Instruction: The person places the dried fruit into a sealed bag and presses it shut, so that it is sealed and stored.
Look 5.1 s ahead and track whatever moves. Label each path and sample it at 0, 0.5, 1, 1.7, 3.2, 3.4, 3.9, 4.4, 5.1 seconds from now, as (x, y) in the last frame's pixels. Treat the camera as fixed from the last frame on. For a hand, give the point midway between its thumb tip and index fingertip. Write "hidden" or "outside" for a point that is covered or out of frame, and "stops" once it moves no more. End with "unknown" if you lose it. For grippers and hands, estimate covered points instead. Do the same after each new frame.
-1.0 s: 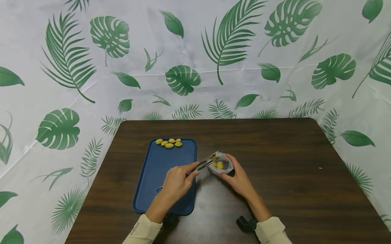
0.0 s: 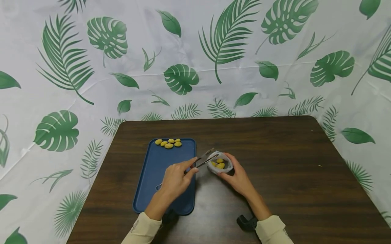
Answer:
metal tongs: (200, 163) (186, 159) (178, 156) (169, 154) (162, 153) stops
left hand: (200, 164) (190, 161) (181, 158) (172, 155) (164, 154) (163, 154) stops

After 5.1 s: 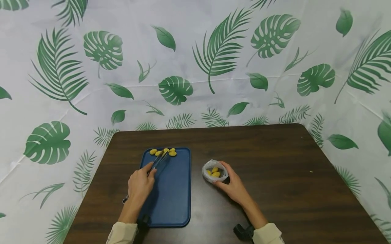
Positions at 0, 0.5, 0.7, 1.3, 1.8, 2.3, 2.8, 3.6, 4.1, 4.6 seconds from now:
metal tongs: (156, 163) (156, 163) (156, 162) (158, 162) (158, 163) (160, 164) (163, 165) (169, 168) (172, 168) (175, 169)
yellow dried fruit: (166, 153) (166, 152) (166, 152) (168, 151) (170, 152) (173, 152) (176, 154) (183, 156) (186, 156) (189, 158)
left hand: (156, 165) (156, 165) (155, 165) (158, 165) (159, 166) (160, 167) (163, 168) (170, 170) (173, 170) (176, 171)

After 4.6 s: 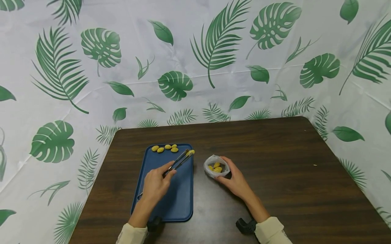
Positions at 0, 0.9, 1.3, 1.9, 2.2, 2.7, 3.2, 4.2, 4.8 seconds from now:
metal tongs: (177, 165) (184, 167) (187, 167) (193, 169) (196, 168) (197, 166) (183, 163) (172, 161) (169, 160)
yellow dried fruit: (191, 153) (199, 156) (202, 157) (208, 160) (210, 160) (214, 165) stops
left hand: (177, 166) (185, 169) (189, 169) (194, 171) (196, 170) (197, 168) (185, 165) (174, 162) (171, 160)

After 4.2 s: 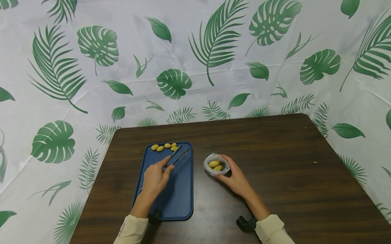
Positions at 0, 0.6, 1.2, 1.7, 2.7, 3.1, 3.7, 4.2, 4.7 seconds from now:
yellow dried fruit: (174, 148) (174, 148) (174, 148) (174, 148) (175, 149) (176, 148) (177, 147) (181, 147) (185, 148)
left hand: (174, 160) (171, 159) (169, 157) (168, 157) (165, 160) (165, 161) (165, 160) (168, 161) (172, 163)

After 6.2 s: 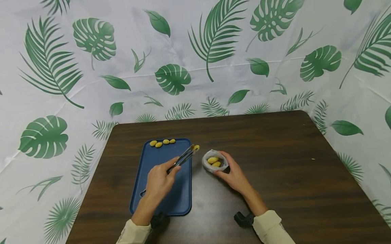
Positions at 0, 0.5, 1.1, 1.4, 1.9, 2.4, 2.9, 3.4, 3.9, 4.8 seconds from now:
metal tongs: (181, 160) (185, 162) (191, 164) (195, 164) (196, 162) (185, 160) (176, 159) (167, 157) (160, 155) (152, 153)
yellow dried fruit: (196, 148) (201, 150) (207, 152) (211, 153) (212, 159) stops
left hand: (182, 162) (186, 163) (192, 166) (195, 167) (196, 166) (187, 163) (179, 161) (169, 159) (163, 157) (153, 154)

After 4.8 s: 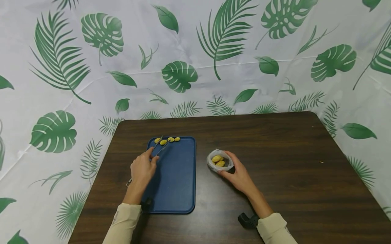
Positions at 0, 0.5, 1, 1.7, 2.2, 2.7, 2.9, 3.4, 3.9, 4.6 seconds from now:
metal tongs: (157, 150) (157, 151) (157, 152) (156, 149) (158, 149) (160, 151) (161, 152) (166, 153) (169, 155) (173, 156)
yellow dried fruit: (163, 142) (163, 142) (164, 143) (164, 138) (166, 137) (170, 139) (172, 140) (177, 142) (182, 144) (188, 146)
left hand: (158, 151) (157, 151) (157, 152) (156, 151) (157, 152) (161, 154) (162, 154) (166, 156) (169, 158) (174, 159)

